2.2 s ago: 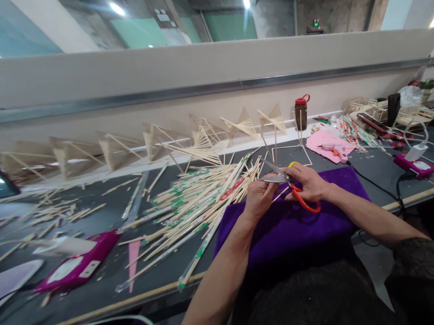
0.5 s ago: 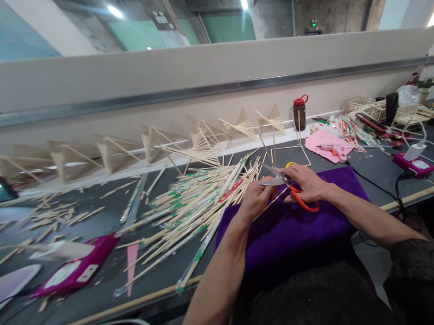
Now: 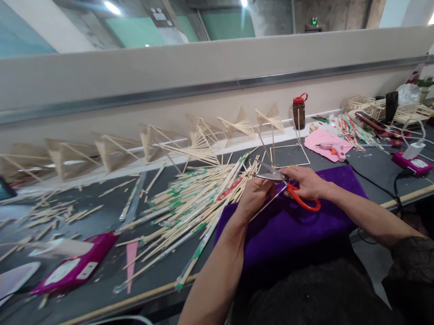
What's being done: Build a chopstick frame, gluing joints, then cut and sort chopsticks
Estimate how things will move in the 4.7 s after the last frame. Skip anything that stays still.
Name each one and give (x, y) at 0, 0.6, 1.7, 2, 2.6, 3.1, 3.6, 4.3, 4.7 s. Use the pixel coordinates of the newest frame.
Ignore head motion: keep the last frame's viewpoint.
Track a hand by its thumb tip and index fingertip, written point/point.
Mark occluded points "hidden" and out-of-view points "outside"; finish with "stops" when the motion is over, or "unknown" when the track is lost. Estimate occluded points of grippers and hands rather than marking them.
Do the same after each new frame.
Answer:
scissors with red and yellow handles: (285, 179) (285, 178) (283, 178) (283, 177) (285, 179) (286, 178) (290, 174) (281, 189) (278, 200)
short trimmed wooden chopstick: (260, 165) (260, 166) (260, 164) (259, 164) (256, 167) (252, 170) (247, 174) (194, 112) (209, 122)
left hand: (277, 176)/(273, 195) (278, 176)/(275, 181) (277, 176)/(274, 186) (277, 176)/(274, 187) (277, 176)/(276, 186) (278, 178)/(276, 185) (242, 164)/(247, 167) (195, 105)/(193, 103) (208, 112)/(205, 113)
right hand: (284, 194)/(275, 177) (285, 195)/(276, 178) (283, 199)/(276, 177) (283, 199)/(277, 177) (284, 198)/(277, 177) (284, 198)/(277, 176) (287, 191)/(281, 171) (279, 212)/(274, 185) (280, 222)/(271, 191)

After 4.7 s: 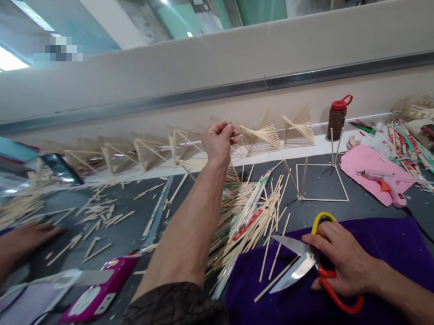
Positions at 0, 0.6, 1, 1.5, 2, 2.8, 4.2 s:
scissors with red and yellow handles: (311, 257) (308, 262) (307, 266) (306, 267) (306, 267) (305, 266) (324, 241)
short trimmed wooden chopstick: (234, 134) (242, 139) (243, 139) (244, 141) (243, 141) (244, 142) (244, 212)
left hand: (233, 123)/(231, 124) (238, 135)/(236, 133) (238, 135)/(236, 133) (239, 137)/(236, 136) (239, 137)/(237, 136) (240, 135)/(238, 134) (249, 188)/(252, 181)
right hand: (312, 293)/(302, 243) (312, 276)/(299, 245) (313, 276)/(298, 247) (307, 278)/(298, 249) (304, 270)/(298, 249) (304, 252)/(299, 248) (322, 273)/(313, 231)

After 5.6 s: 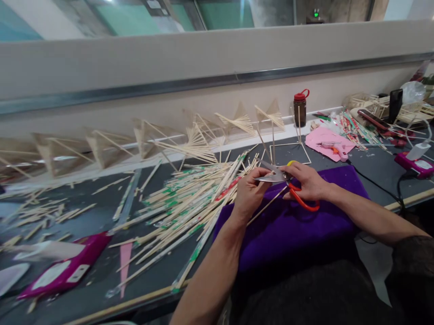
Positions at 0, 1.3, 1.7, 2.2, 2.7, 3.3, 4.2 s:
left hand: (274, 176)/(272, 179) (277, 177)/(278, 180) (277, 178)/(278, 178) (276, 177)/(278, 179) (276, 180)/(282, 180) (278, 178)/(275, 190) (275, 181)/(280, 179)
right hand: (282, 198)/(277, 173) (287, 193)/(277, 176) (288, 191)/(279, 175) (283, 196)/(277, 171) stops

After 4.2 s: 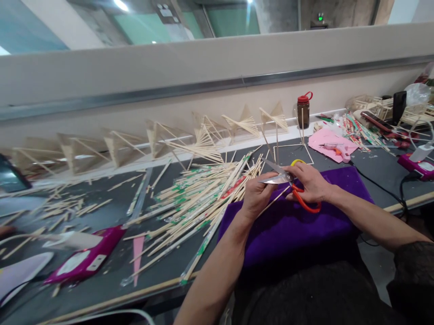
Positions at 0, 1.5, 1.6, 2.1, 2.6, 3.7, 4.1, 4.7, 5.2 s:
scissors with red and yellow handles: (288, 176) (294, 171) (292, 174) (290, 194) (287, 200) (284, 203) stops
short trimmed wooden chopstick: (264, 163) (230, 160) (228, 162) (221, 140) (221, 126) (225, 135) stops
left hand: (277, 180)/(283, 178) (228, 155)/(232, 153) (220, 154)/(225, 151) (215, 119)/(214, 121) (216, 111)/(213, 113) (219, 128)/(216, 127) stops
right hand: (286, 197)/(281, 173) (292, 183)/(288, 167) (293, 187)/(287, 169) (295, 206)/(287, 190) (295, 207)/(284, 194) (294, 205)/(282, 195) stops

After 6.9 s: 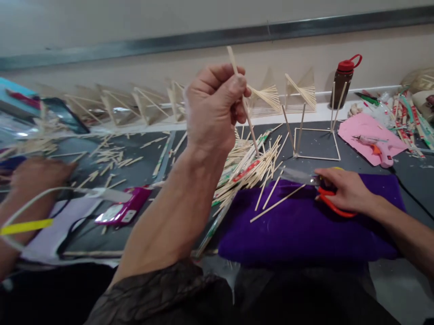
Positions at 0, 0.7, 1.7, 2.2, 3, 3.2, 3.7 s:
scissors with red and yellow handles: (315, 181) (346, 198) stops
short trimmed wooden chopstick: (243, 101) (255, 157) (285, 162) (287, 159) (247, 153) (238, 151) (239, 155)
short wooden chopstick piece: (273, 188) (273, 188) (299, 160) (292, 160) (274, 170) (262, 159) (264, 171)
left hand: (247, 77)/(237, 72) (245, 136)/(248, 136) (282, 146)/(280, 139) (287, 148)/(285, 142) (233, 132)/(234, 129) (218, 128)/(223, 127) (219, 131)/(223, 129)
right hand: (319, 195)/(314, 174) (356, 179)/(347, 178) (299, 153)/(297, 153) (292, 155)/(288, 156) (277, 171)/(276, 171) (263, 165)/(262, 163) (269, 182)/(269, 183)

